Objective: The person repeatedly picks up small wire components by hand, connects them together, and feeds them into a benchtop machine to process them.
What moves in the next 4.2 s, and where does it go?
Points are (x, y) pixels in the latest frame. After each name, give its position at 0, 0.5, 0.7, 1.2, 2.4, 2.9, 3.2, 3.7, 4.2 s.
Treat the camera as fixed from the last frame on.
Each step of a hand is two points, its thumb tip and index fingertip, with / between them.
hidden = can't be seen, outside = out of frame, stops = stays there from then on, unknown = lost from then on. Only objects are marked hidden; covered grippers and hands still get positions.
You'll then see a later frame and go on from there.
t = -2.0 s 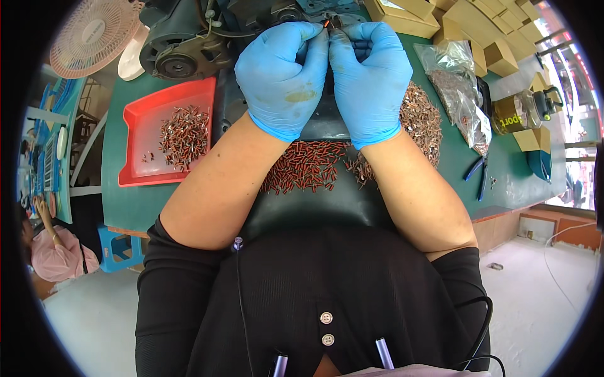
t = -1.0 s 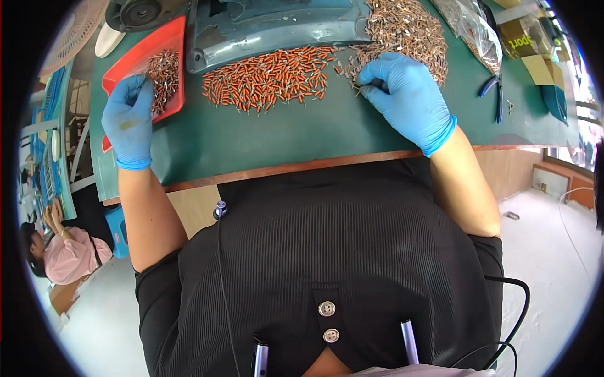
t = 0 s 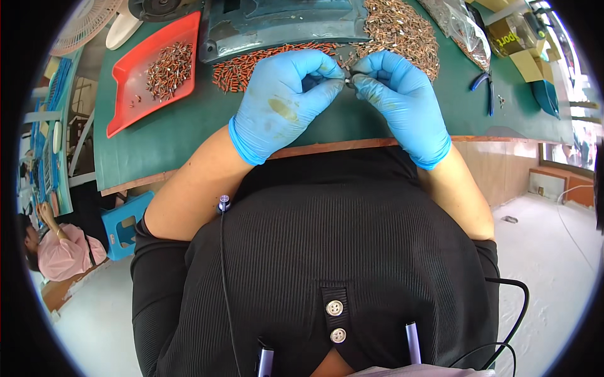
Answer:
copper wire with metal terminal: (347, 81) (341, 90) (348, 83) (352, 75) (323, 33) (319, 35) (320, 39) (320, 51) (313, 61)
small orange sleeved component: hidden hidden hidden hidden (317, 41) (308, 41) (313, 48) (312, 55) hidden
left hand: (337, 90)/(337, 80) (314, 77)/(312, 72) (327, 80)/(325, 76) (327, 79)/(322, 74) (302, 48)/(304, 37) (288, 45)/(299, 40) (297, 56)/(306, 47) (301, 56)/(308, 47) (303, 72)/(307, 56)
right hand: (356, 86)/(355, 77) (352, 94)/(352, 90) (359, 88)/(361, 82) (363, 83)/(365, 79) (340, 43)/(328, 35) (338, 44)/(323, 35) (334, 46)/(322, 36) (335, 52)/(329, 41) (318, 65)/(317, 54)

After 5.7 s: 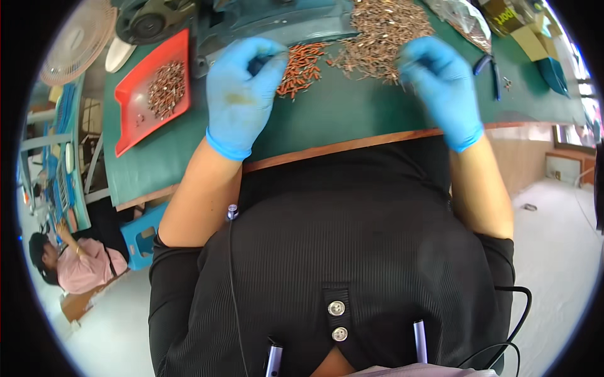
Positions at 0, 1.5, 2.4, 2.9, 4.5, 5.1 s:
copper wire with metal terminal: hidden (290, 26) outside outside outside outside
small orange sleeved component: hidden (278, 36) outside outside outside outside
left hand: (278, 55)/(276, 51) (274, 42)/(277, 41) outside outside outside outside
right hand: (404, 65)/(401, 59) (291, 34)/(291, 25) outside outside outside outside

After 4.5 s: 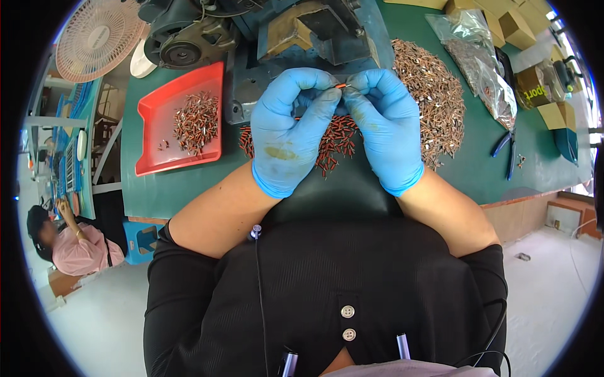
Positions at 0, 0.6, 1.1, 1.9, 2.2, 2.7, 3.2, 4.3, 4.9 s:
copper wire with metal terminal: (350, 86) (347, 79) (333, 100) (340, 65) outside outside outside hidden hidden
small orange sleeved component: (341, 86) (350, 94) (331, 72) (306, 29) outside outside outside hidden hidden
left hand: (338, 96)/(334, 83) (342, 99)/(334, 85) (328, 88)/(322, 75) (302, 41)/(297, 38) outside outside outside (254, 198)/(254, 190) (284, 233)/(285, 233)
right hand: (345, 95)/(347, 88) (352, 88)/(349, 83) (343, 107)/(333, 95) (350, 83)/(349, 72) (330, 9)/(334, 8) outside outside (373, 178)/(372, 169) (484, 197)/(486, 189)

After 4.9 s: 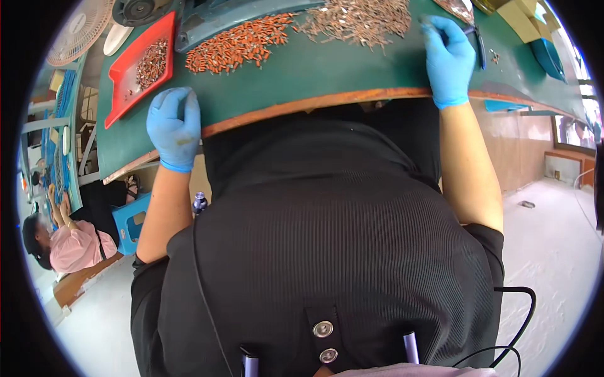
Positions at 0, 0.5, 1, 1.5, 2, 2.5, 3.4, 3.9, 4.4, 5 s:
left hand: (190, 94)/(189, 91) (210, 100)/(209, 100) (215, 86)/(214, 85) (214, 57)/(216, 53) (209, 52)/(210, 42) (174, 78)/(172, 67) (89, 131)/(87, 140) (93, 133)/(90, 143) (103, 146)/(86, 153) (106, 148)/(97, 157)
right hand: (422, 26)/(423, 22) (435, 39)/(437, 47) (451, 32)/(454, 35) (452, 21)/(452, 19) (445, 17)/(449, 11) (424, 19)/(426, 12) (308, 21)/(320, 26) (318, 37)/(331, 41) (362, 59)/(376, 55) (383, 57)/(395, 53)

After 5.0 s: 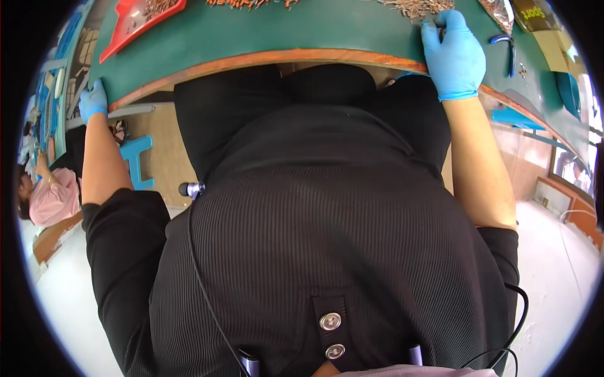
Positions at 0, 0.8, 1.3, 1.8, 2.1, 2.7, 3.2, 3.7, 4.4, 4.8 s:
left hand: (97, 79)/(86, 91) (100, 80)/(91, 91) (99, 81)/(90, 92) (99, 81)/(90, 92) (99, 81)/(90, 92) (100, 82)/(91, 93) (96, 77)/(90, 88) (83, 84)/(80, 90) (202, 73)/(201, 66) (207, 72)/(208, 60)

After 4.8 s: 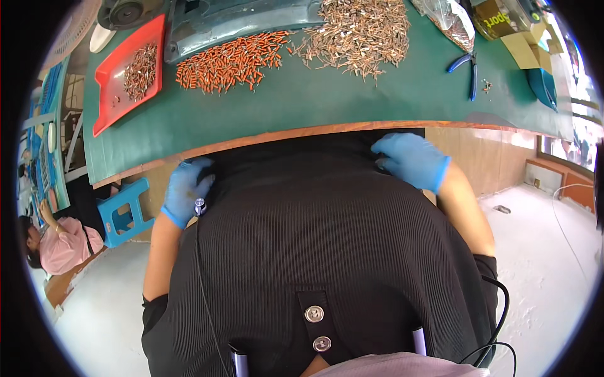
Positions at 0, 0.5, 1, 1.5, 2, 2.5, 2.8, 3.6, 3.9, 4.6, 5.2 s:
copper wire with metal terminal: hidden hidden hidden hidden (344, 45) (284, 52) (266, 56) (243, 57) (231, 48) outside outside
small orange sleeved component: hidden hidden hidden hidden hidden hidden hidden (238, 50) (232, 34) outside outside
left hand: (204, 170)/(203, 159) (206, 95)/(203, 89) (242, 79)/(245, 71) (271, 77)/(269, 68) (277, 62)/(277, 48) (274, 62)/(275, 54) (236, 59)/(236, 52) (227, 46)/(232, 51) (219, 35)/(227, 40) (218, 7)/(214, 3) outside
right hand: (386, 161)/(380, 152) (374, 66)/(375, 61) (390, 59)/(391, 51) (392, 62)/(392, 54) (352, 47)/(353, 42) (293, 61)/(288, 47) (272, 62)/(271, 55) (250, 67)/(249, 53) (249, 51)/(237, 42) outside outside

